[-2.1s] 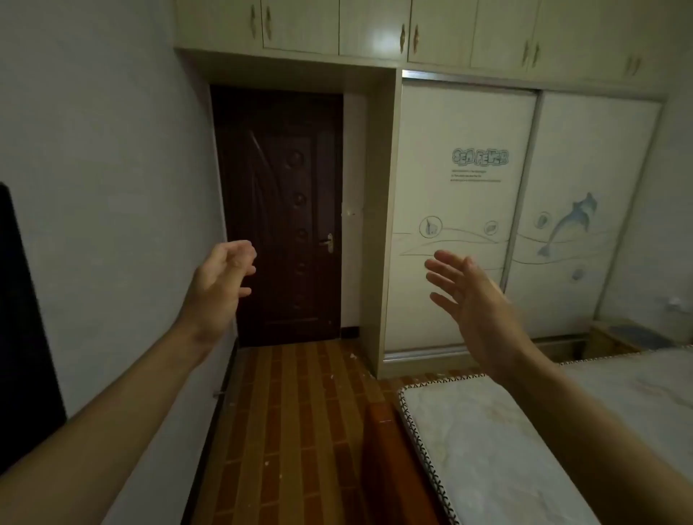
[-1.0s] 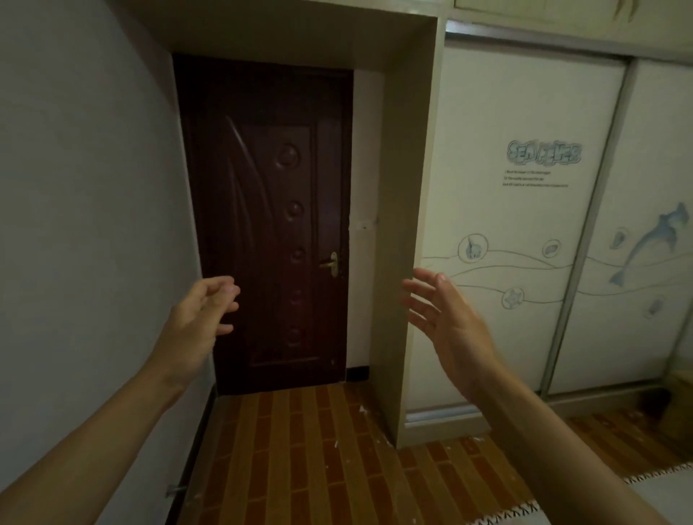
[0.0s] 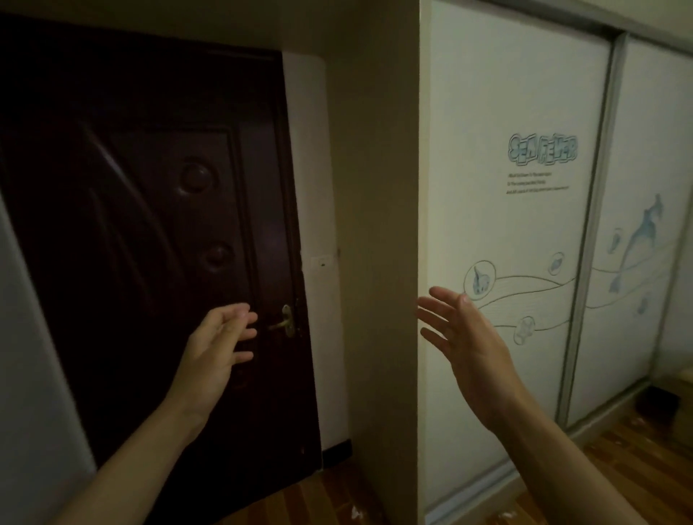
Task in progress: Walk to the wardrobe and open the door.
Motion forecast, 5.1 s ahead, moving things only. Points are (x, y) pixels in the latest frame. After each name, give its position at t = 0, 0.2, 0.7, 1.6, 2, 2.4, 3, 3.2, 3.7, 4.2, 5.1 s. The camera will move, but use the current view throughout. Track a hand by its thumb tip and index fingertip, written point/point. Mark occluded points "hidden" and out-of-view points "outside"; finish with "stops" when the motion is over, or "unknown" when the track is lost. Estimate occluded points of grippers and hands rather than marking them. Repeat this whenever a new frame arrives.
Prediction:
white sliding wardrobe door with dolphins: (633, 238) (633, 238) (633, 238) (633, 238) (633, 238) (633, 238) (633, 238) (633, 238) (633, 238) (609, 215) (608, 210)
left hand: (238, 312)/(251, 302) (298, 262)/(307, 258) (378, 244)/(386, 246) (543, 230)/(553, 235) (586, 212)/(594, 216) (607, 214)/(616, 217) (634, 199)/(636, 197) (625, 198)/(625, 195) (618, 193)/(612, 183) (611, 190)/(605, 180) (603, 193)/(598, 185)
right hand: (461, 297)/(431, 288) (453, 257)/(433, 253) (485, 239)/(474, 238) (662, 241)/(648, 237) outside/(687, 227) outside outside outside (627, 197)/(626, 192) (604, 203)/(604, 201) (598, 204)/(600, 205)

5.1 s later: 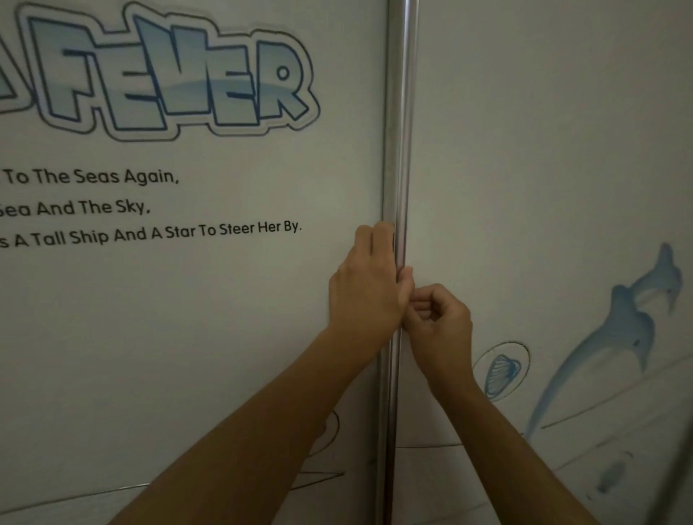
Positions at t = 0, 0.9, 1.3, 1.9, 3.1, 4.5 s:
white sliding wardrobe door with dolphins: (552, 265) (505, 264) (452, 263) (416, 261) (313, 263) (123, 272)
left hand: (407, 266)/(390, 235) (336, 276)/(316, 240) (264, 282)/(241, 239) (219, 289)/(195, 248) (46, 308)/(7, 258) outside
right hand: (400, 296)/(402, 303) (330, 307)/(333, 312) (267, 318)/(266, 323) (226, 316)/(225, 331) (70, 347)/(61, 354) outside

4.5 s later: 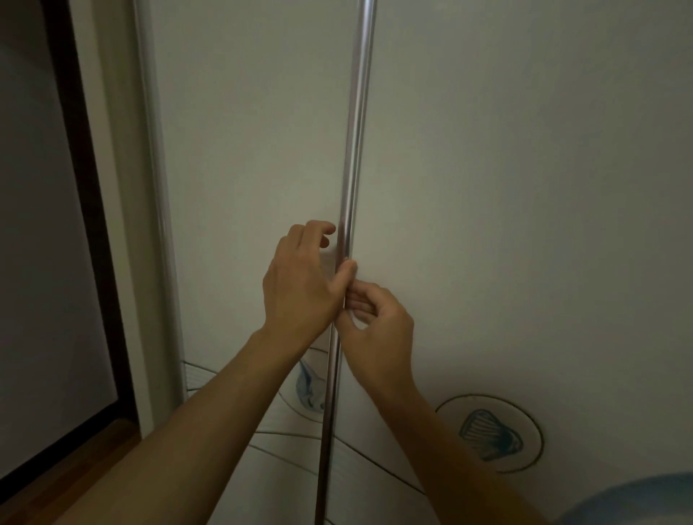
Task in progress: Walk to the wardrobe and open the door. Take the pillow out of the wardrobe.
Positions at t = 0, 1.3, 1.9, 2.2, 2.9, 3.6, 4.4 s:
white sliding wardrobe door with dolphins: (525, 263) (378, 233) (327, 217) (308, 207) (268, 202) hidden hidden
left hand: (354, 261)/(332, 229) (243, 251)/(186, 217) (185, 234)/(91, 172) (170, 234)/(101, 185) (138, 223)/(101, 185) (126, 212)/(112, 189) (484, 218)/(469, 191)
right hand: (337, 304)/(347, 276) (227, 293)/(238, 257) (160, 280)/(179, 240) (141, 277)/(161, 239) (126, 273)/(139, 230) (150, 233)/(166, 222) (597, 240)/(581, 229)

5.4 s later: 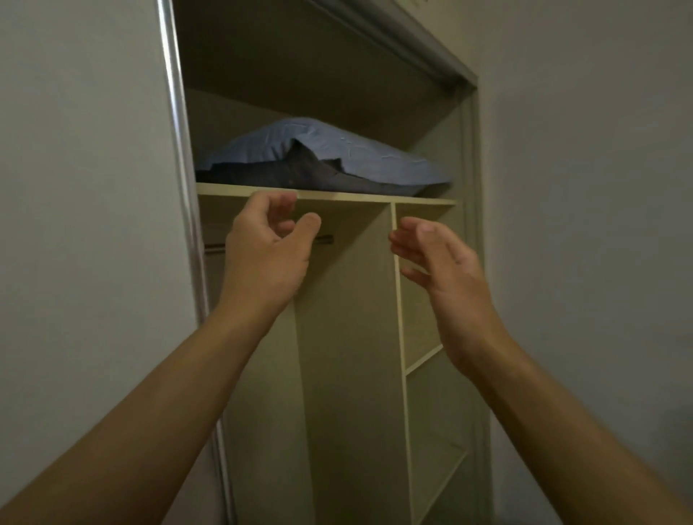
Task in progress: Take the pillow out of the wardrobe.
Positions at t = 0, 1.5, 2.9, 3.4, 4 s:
blue checked pillow: (323, 160) (357, 160) (342, 144) (351, 164) (367, 182)
left hand: (313, 209)/(296, 188) (330, 156)/(341, 150) (400, 197)/(406, 168) (348, 108)/(322, 95) (323, 134)/(305, 145)
right hand: (421, 223)/(397, 220) (389, 171)/(380, 172) (380, 191)/(376, 190) (424, 209)/(421, 208) (433, 179)/(419, 199)

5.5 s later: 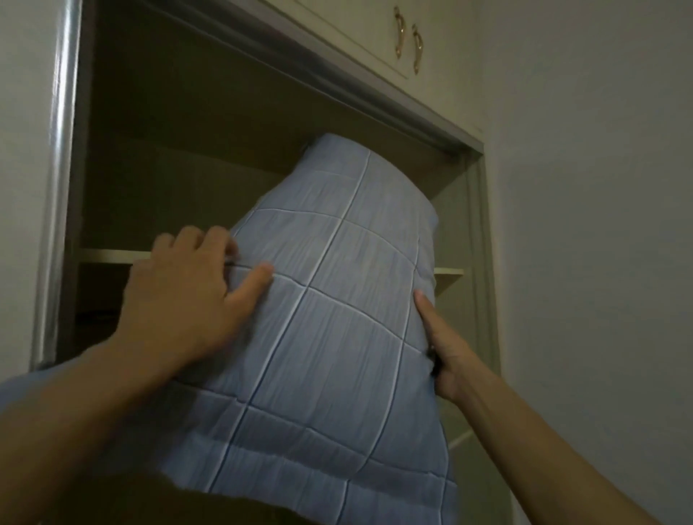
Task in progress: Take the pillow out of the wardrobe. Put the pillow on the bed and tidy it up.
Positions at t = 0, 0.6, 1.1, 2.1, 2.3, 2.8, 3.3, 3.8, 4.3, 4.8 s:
blue checked pillow: (325, 325) (352, 291) (371, 297) outside outside hidden hidden hidden hidden hidden
left hand: (271, 260)/(236, 259) (352, 231)/(307, 193) (341, 254)/(302, 229) (362, 402)/(375, 434) (428, 436)/(438, 494) unknown
right hand: (410, 292)/(405, 310) (418, 288)/(400, 298) (429, 287)/(427, 282) outside unknown

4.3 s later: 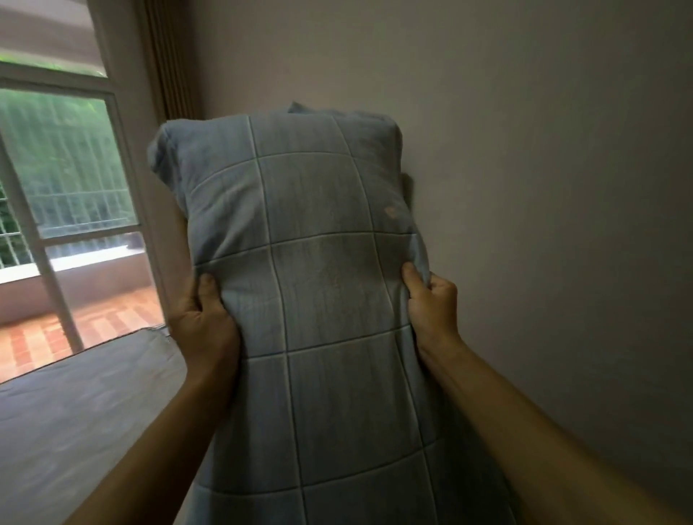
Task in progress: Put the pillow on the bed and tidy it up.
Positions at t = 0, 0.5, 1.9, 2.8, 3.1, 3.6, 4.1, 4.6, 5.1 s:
blue checked pillow: (319, 325) (425, 277) (401, 234) (339, 231) (312, 234) (268, 226) (224, 231) (196, 229) (166, 223)
left hand: (203, 274)/(217, 267) (358, 238)/(367, 243) (369, 221)/(367, 223) (311, 225)/(307, 228) (287, 227)/(286, 228) (245, 221)/(244, 220) (196, 223)/(193, 223) (171, 223)/(164, 225) (141, 219)/(143, 218)
right hand: (405, 266)/(397, 284) (488, 246)/(487, 263) (415, 217)/(418, 224) (349, 213)/(348, 219) (321, 219)/(318, 223) (274, 212)/(274, 216) (231, 218)/(231, 221) (201, 217)/(202, 220) (169, 212)/(169, 215)

